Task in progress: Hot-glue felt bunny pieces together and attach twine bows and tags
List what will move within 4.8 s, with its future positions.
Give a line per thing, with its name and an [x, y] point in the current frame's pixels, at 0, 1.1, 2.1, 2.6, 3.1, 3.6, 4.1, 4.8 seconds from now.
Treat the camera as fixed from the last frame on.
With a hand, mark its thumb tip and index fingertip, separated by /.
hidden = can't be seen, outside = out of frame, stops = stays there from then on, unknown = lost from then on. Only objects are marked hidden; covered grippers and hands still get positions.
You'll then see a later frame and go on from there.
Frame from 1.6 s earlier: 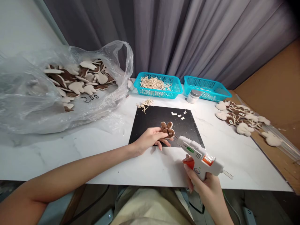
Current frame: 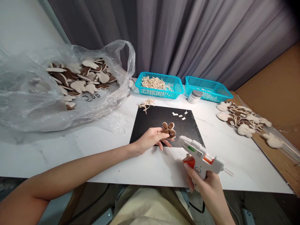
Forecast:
white hot glue gun: [202, 159] [203, 159] [237, 145] hidden hidden hidden [228, 146] [228, 146]
small white tag: [186, 112] [186, 112] [186, 112] [186, 112] [185, 113] [188, 112] [184, 135] [172, 139]
right hand: [187, 163]/[186, 164] [190, 164]/[187, 166] [227, 152]/[225, 154] unknown

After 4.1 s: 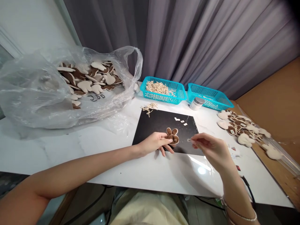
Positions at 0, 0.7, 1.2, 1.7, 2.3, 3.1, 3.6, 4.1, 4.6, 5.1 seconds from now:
small white tag: [189, 140] [176, 142] [175, 141] [175, 141] [177, 139] hidden hidden [180, 141] hidden hidden
left hand: [176, 140]/[177, 143] [176, 141]/[179, 141] [177, 141]/[178, 142] [176, 141]/[178, 142] [176, 140]/[178, 140] [177, 140]/[178, 140] [176, 142]/[176, 143] [177, 143]/[177, 143] [178, 146]/[176, 144] [176, 148]/[174, 146]
right hand: [193, 141]/[193, 142] [180, 142]/[182, 144] [179, 141]/[181, 143] [178, 140]/[183, 140] [176, 137]/[182, 137] [177, 137]/[177, 138] [176, 140]/[178, 141] [179, 139]/[179, 138] [159, 107]/[156, 108] [153, 105]/[154, 105]

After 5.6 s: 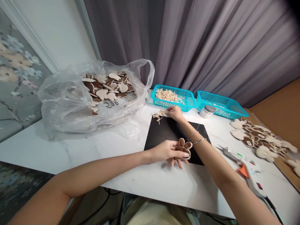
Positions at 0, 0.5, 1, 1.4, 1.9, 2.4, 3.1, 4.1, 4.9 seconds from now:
twine bow: hidden hidden hidden [180, 121] [183, 133] [182, 135] [189, 144] [187, 144] [186, 143]
twine bow: hidden hidden hidden [178, 120] [180, 129] stops
left hand: [190, 156]/[187, 154] [190, 156]/[187, 155] [190, 156]/[187, 155] [189, 156]/[188, 156] [191, 156]/[189, 156] [191, 154]/[191, 155] [191, 153]/[190, 151] [189, 146]/[190, 149] [186, 143]/[187, 148]
right hand: [166, 110]/[167, 109] [177, 114]/[176, 114] [171, 115]/[168, 115] [186, 120]/[182, 121] [186, 131]/[181, 131] [187, 136]/[185, 136] [194, 144]/[194, 145] [193, 144]/[189, 147] [189, 142]/[192, 143]

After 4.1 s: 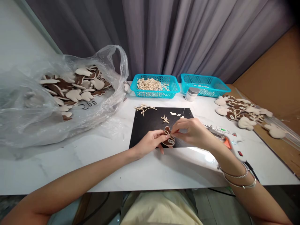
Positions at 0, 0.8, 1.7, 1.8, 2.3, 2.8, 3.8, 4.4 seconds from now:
white hot glue gun: [230, 140] [230, 140] [230, 140] [230, 140] [230, 140] [229, 136] [214, 164] [211, 162]
left hand: [171, 136]/[174, 138] [168, 134]/[170, 138] [170, 137]/[174, 137] [170, 137]/[174, 137] [172, 140]/[170, 144] [174, 143]/[171, 142] [172, 141]/[170, 146] [173, 141]/[171, 145]
right hand: [175, 133]/[172, 137] [170, 132]/[175, 132] [170, 128]/[174, 136] [170, 128]/[174, 137] [219, 126]/[219, 135] [222, 146]/[235, 150] [205, 172]/[198, 170] [202, 172]/[201, 177]

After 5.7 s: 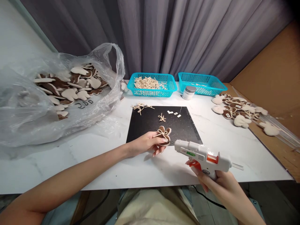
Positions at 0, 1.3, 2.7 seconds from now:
white hot glue gun: [204, 158] [205, 157] [210, 144]
right hand: [197, 170]/[189, 166] [197, 169]/[215, 193] [211, 151]/[207, 144]

